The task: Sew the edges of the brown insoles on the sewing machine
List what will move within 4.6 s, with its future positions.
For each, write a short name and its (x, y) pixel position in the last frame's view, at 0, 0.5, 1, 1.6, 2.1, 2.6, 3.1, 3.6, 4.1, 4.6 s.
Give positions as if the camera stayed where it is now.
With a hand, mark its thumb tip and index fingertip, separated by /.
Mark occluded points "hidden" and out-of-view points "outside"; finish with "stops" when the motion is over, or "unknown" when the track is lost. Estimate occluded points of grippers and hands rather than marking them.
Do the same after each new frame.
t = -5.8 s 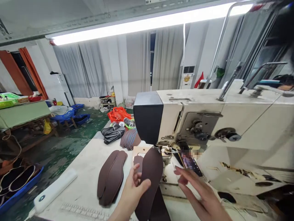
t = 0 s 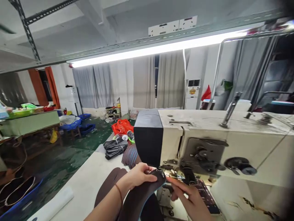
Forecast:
brown insole: (140, 195) (155, 205) (163, 207) (156, 188) (156, 181) (153, 172) (151, 170) (114, 189) (103, 196) (103, 196)
left hand: (157, 180)/(158, 178) (162, 180)/(155, 179) (164, 202)/(157, 191) (158, 193)/(152, 177) (160, 181)/(151, 169) (159, 168)/(154, 164) (159, 167)/(156, 165) (107, 188)/(109, 184) (146, 193)/(137, 184) (147, 189)/(143, 175)

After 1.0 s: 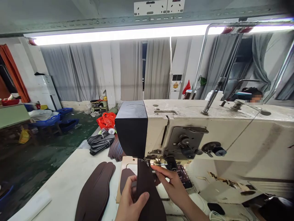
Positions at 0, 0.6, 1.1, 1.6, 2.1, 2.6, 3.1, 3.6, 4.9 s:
brown insole: (148, 193) (141, 178) (142, 170) (139, 163) (138, 161) (100, 184) (88, 193) stops
brown insole: (126, 179) (126, 179) (126, 179) (126, 179) (126, 179) (126, 179) (136, 201) (141, 202) (145, 189)
left hand: (149, 190)/(142, 180) (143, 183)/(138, 167) (146, 171)/(137, 159) (145, 158)/(140, 155) (145, 157)/(142, 156) (91, 185)/(94, 180) (133, 183)/(124, 175) (133, 179)/(129, 166) (144, 181)/(142, 170)

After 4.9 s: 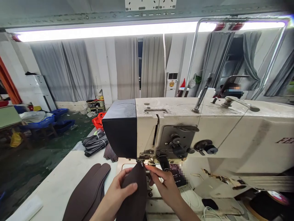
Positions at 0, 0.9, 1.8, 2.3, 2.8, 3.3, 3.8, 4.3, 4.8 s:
brown insole: (135, 192) (130, 189) (138, 178) (135, 168) (110, 185) (130, 196) (140, 194) (133, 181) (136, 170)
left hand: (137, 182)/(136, 170) (139, 179)/(136, 164) (142, 181)/(136, 165) (140, 168)/(137, 163) (146, 174)/(142, 180) (140, 181)/(137, 170) (143, 204)/(137, 181) (136, 183)/(135, 170) (142, 172)/(137, 163)

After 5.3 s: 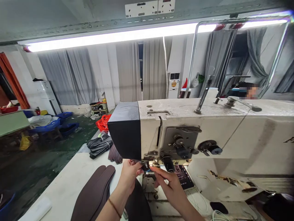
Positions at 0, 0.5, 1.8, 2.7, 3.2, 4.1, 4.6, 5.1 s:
brown insole: (137, 164) hidden (88, 196) stops
brown insole: (139, 204) (139, 204) (132, 202) (141, 186) (140, 185) (143, 183) (143, 176) (139, 167)

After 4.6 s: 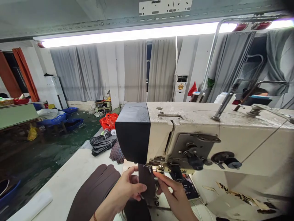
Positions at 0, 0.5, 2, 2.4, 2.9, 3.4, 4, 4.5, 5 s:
brown insole: (146, 181) (142, 171) (147, 197) (142, 187) (142, 176) (140, 165) (139, 164) (87, 195) (84, 197)
left hand: (149, 187)/(145, 172) (148, 171)/(142, 168) (150, 217)/(142, 184) (145, 192)/(141, 171) (147, 175)/(139, 162) (145, 162)/(141, 158) (136, 153)/(135, 150) (90, 203)/(95, 190) (140, 199)/(130, 185)

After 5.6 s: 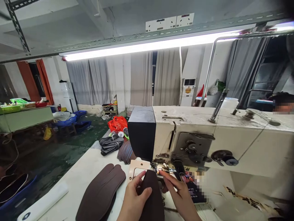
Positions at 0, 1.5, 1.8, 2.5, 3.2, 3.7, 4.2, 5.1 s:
brown insole: (152, 196) (149, 183) (149, 183) (149, 179) (154, 182) (152, 170) (134, 173) (150, 191)
left hand: (149, 188)/(145, 172) (152, 201)/(150, 183) (152, 206)/(150, 183) (154, 183)/(149, 169) (157, 189)/(148, 170) (154, 174)/(151, 166) (156, 174)/(153, 186) (158, 180)/(153, 178)

